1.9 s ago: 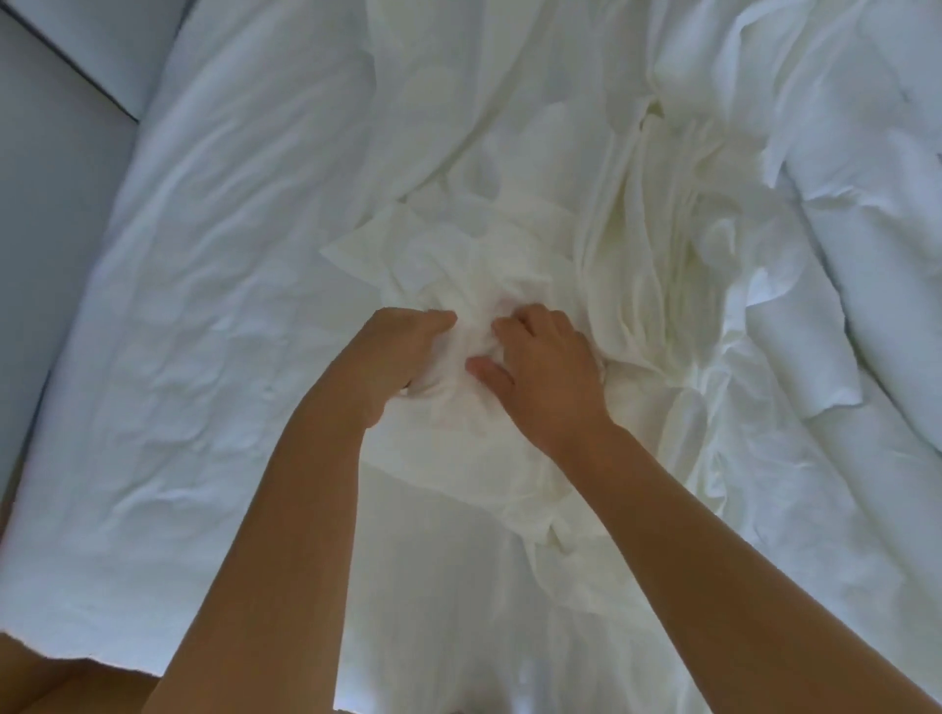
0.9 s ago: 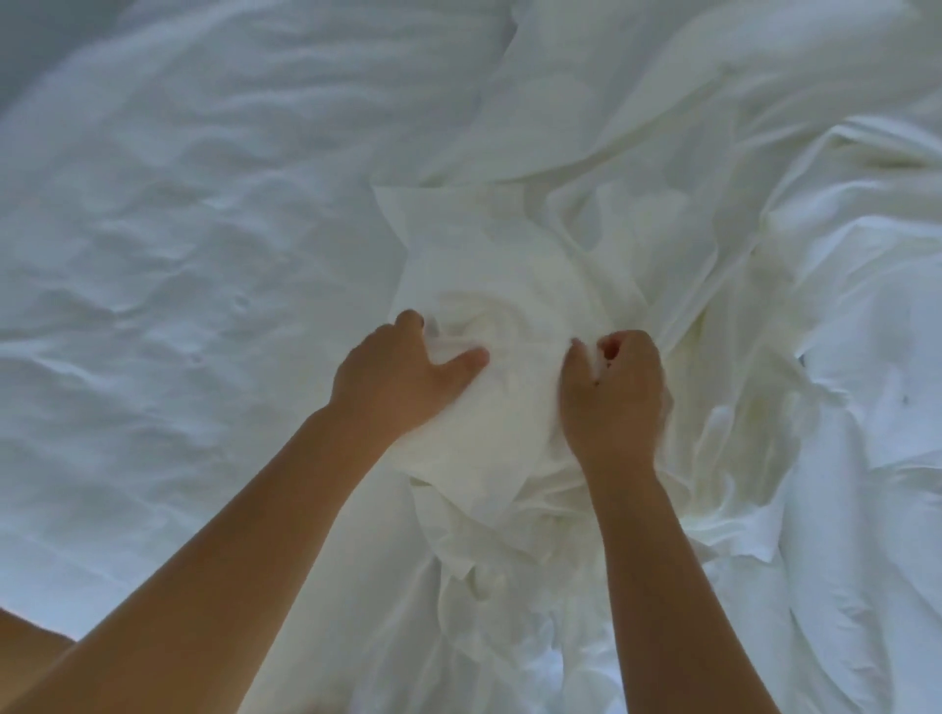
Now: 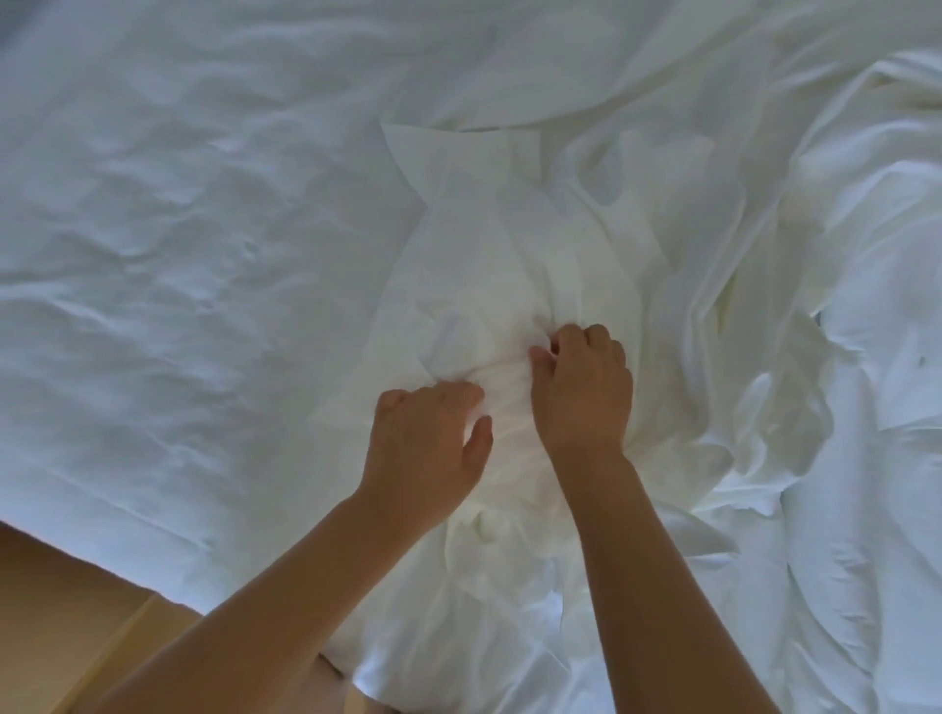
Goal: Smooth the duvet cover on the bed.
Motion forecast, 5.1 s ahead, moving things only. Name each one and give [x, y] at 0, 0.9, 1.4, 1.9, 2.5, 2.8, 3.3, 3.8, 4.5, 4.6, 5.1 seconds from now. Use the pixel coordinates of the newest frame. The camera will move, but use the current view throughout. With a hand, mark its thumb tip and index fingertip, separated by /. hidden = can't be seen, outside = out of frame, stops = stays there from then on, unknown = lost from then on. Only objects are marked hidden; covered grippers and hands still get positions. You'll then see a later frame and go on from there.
white duvet cover: [567, 331] [564, 344] [592, 441] [119, 310] [118, 349] [156, 365] [175, 405] [160, 411] [213, 408] [220, 411] [304, 385]
white quilted duvet: [861, 493] [861, 493] outside hidden hidden hidden hidden hidden hidden hidden hidden
left hand: [483, 419]/[479, 399] [531, 328]/[492, 339] [484, 540]/[487, 558] outside outside outside outside outside [91, 449]/[84, 373] [109, 436]/[134, 405] [195, 383]/[212, 350]
right hand: [538, 338]/[560, 333] [546, 308]/[575, 337] [442, 405]/[455, 431] outside [50, 420]/[50, 406] [241, 610]/[273, 605] [83, 455]/[104, 439] [112, 466]/[134, 459] [136, 456]/[155, 458] [130, 439]/[168, 451] [369, 366]/[407, 287]

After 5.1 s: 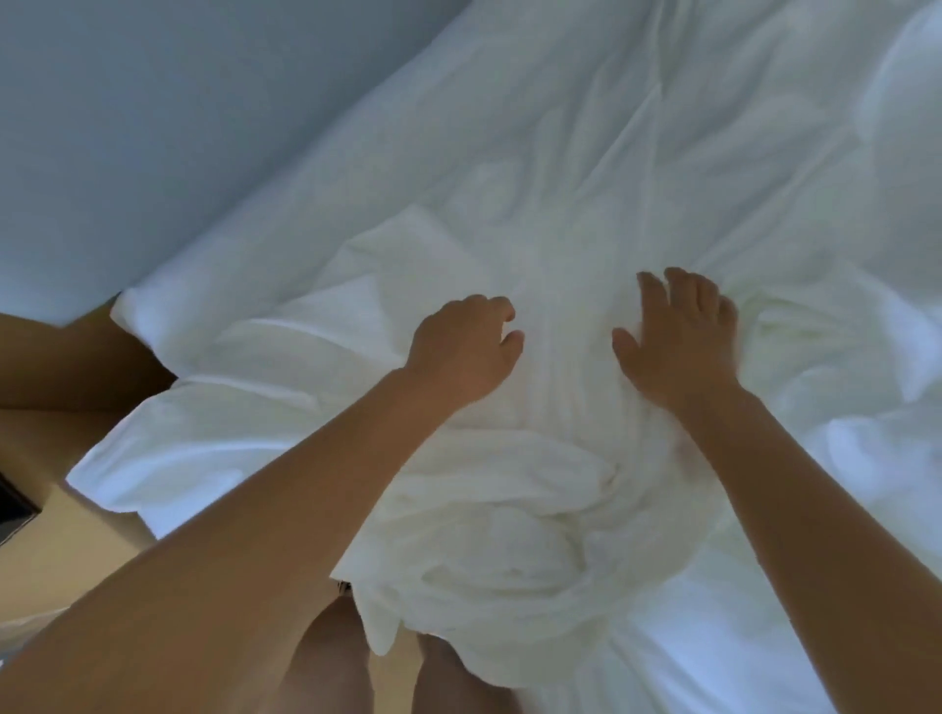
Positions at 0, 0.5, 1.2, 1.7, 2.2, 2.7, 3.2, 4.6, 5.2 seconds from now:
white duvet cover: [574, 339] [734, 267] [737, 313] [672, 281] [608, 214] [569, 206] [600, 191] [671, 117] [670, 68]
left hand: [520, 325]/[511, 311] [735, 279]/[722, 303] [658, 265]/[641, 229] [588, 232]/[554, 269] [449, 166]/[416, 176] [371, 195]/[346, 213] [530, 90]/[488, 89] [612, 59]/[585, 7] outside
right hand: [618, 328]/[648, 273] [794, 287]/[792, 300] [823, 311]/[813, 319] [645, 252]/[641, 317] [506, 184]/[496, 200] [425, 186]/[412, 206] [570, 101]/[569, 155] [659, 102]/[661, 122] outside

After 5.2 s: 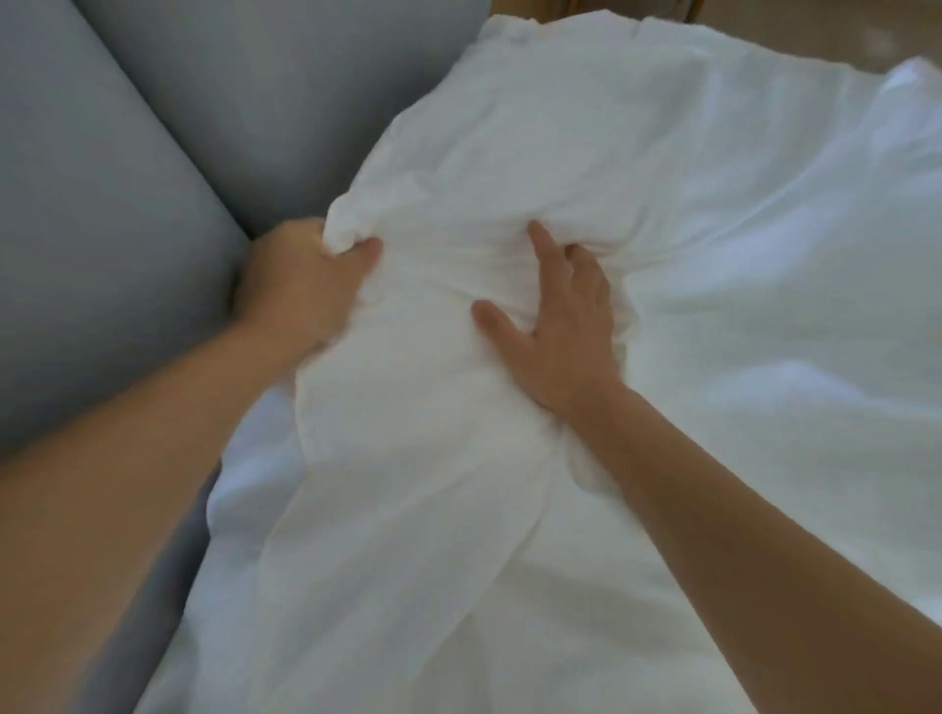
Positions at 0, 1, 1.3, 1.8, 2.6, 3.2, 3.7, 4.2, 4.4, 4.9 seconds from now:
white duvet cover: [589, 368] [544, 383] [534, 505] [572, 693] outside outside outside outside outside outside
left hand: [386, 224]/[370, 252] [396, 299]/[359, 294] [420, 511]/[373, 453] [297, 616]/[308, 645] outside outside outside outside outside outside
right hand: [477, 299]/[537, 225] [479, 338]/[500, 291] [475, 518]/[503, 465] [618, 653]/outside outside outside outside outside outside outside

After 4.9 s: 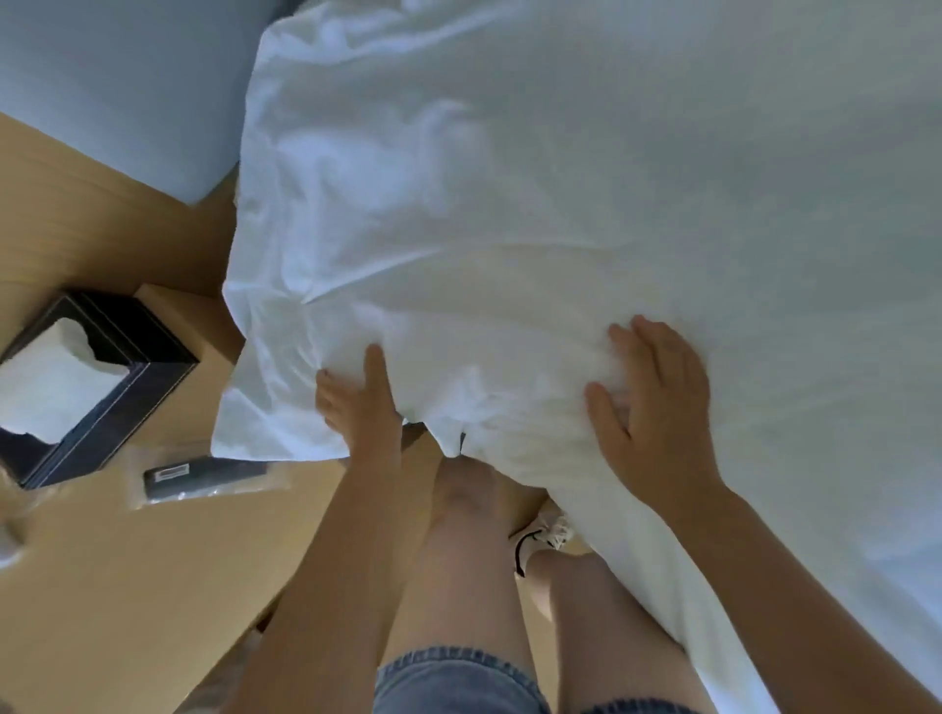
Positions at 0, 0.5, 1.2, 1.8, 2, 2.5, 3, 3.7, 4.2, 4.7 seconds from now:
white duvet cover: [603, 236] [573, 237] [563, 177] [564, 188] [565, 186] [548, 227] [632, 285] [769, 305] [748, 401] [764, 427]
white quilted duvet: hidden [758, 496] [751, 471] [728, 488] [734, 499] [739, 568] [828, 584] outside outside outside
left hand: [374, 345]/[332, 368] [343, 318]/[353, 332] [402, 184]/[365, 204] [386, 165]/[401, 215] [414, 192]/[415, 224] [313, 115]/[303, 107] [559, 315]/[554, 338] [517, 296]/[474, 271] [520, 553]/[510, 535] [747, 560]/[752, 567]
right hand: [596, 383]/[612, 337] [471, 369]/[528, 335] [495, 277]/[495, 271] [508, 268]/[504, 255] [532, 298]/[533, 309] [562, 446]/[566, 440] [570, 474]/[578, 450] [701, 499]/[721, 474] [840, 706]/[842, 664] [828, 705]/[834, 679]

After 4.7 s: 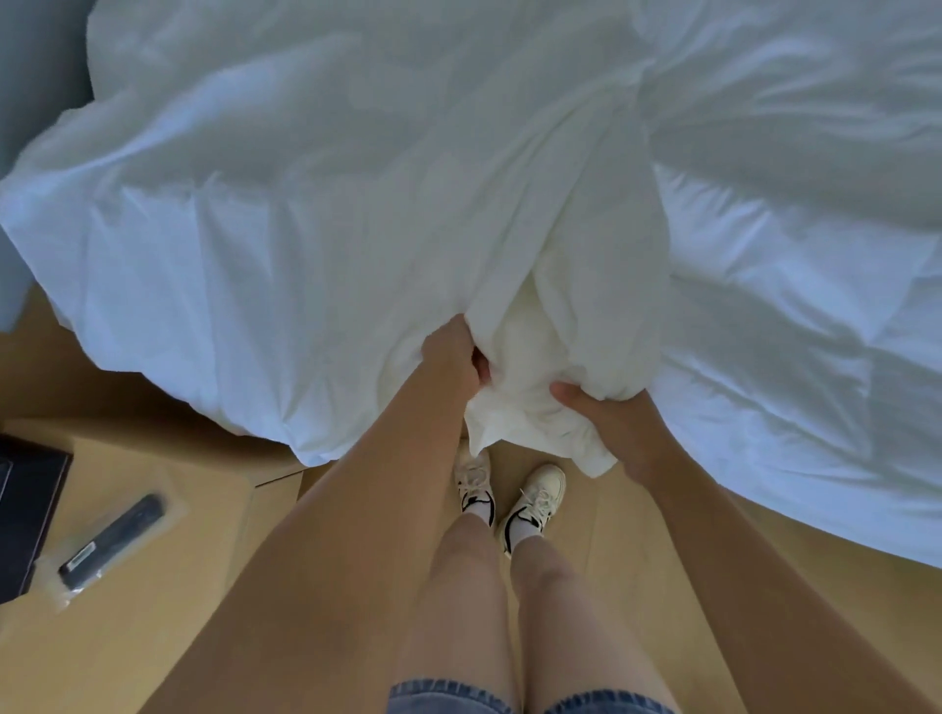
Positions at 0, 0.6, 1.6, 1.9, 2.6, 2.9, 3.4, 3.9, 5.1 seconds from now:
white duvet cover: [383, 221] [521, 216] [698, 144] [741, 94] [882, 183] [902, 215] [773, 230] [703, 250] outside
white quilted duvet: [810, 294] outside outside stops
left hand: [487, 334]/[487, 335] [308, 333]/[282, 340] [907, 330]/[886, 362] outside/[863, 133] outside [909, 382]/[917, 405] [804, 343]/[821, 354] [694, 354]/[671, 385] outside/[931, 397]
right hand: [548, 383]/[557, 368] [870, 454]/[866, 425] outside outside outside outside/[914, 426] [768, 424]/[757, 401] [766, 425]/[762, 417] outside

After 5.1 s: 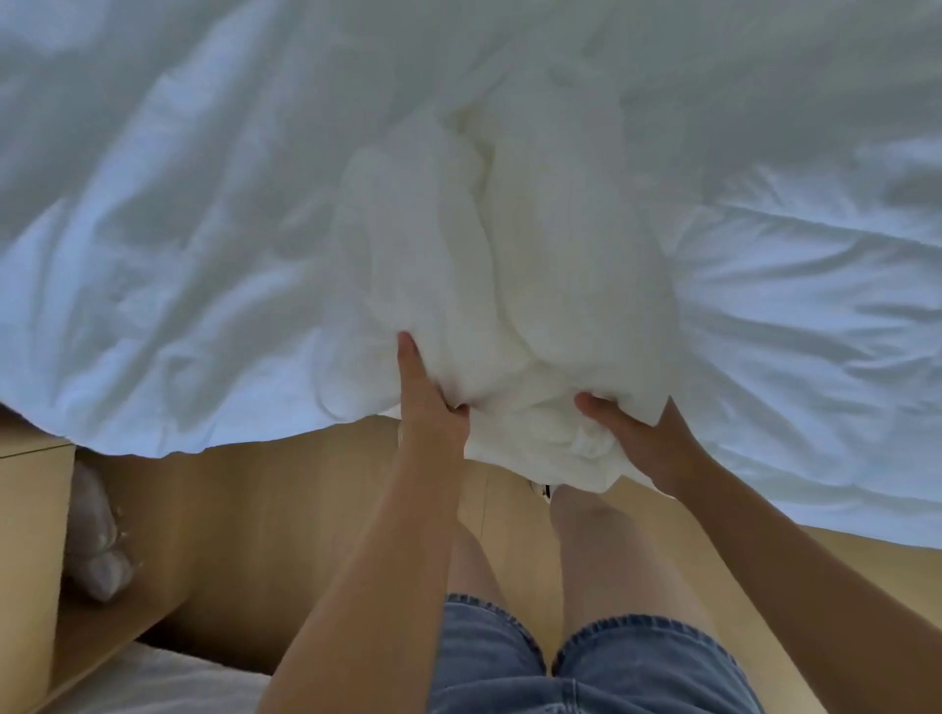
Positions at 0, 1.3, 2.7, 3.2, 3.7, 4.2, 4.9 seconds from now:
white duvet cover: [383, 221] [775, 53] [708, 65] [597, 148] [560, 157] [498, 154] [482, 150]
left hand: [414, 320]/[431, 338] [907, 101]/[864, 109] outside/[854, 240] [614, 334]/[588, 341] [557, 267]/[566, 280] [546, 271]/[555, 291] [533, 272]/[544, 295]
right hand: [572, 399]/[579, 368] [896, 234]/[885, 211] outside/[849, 244] unknown

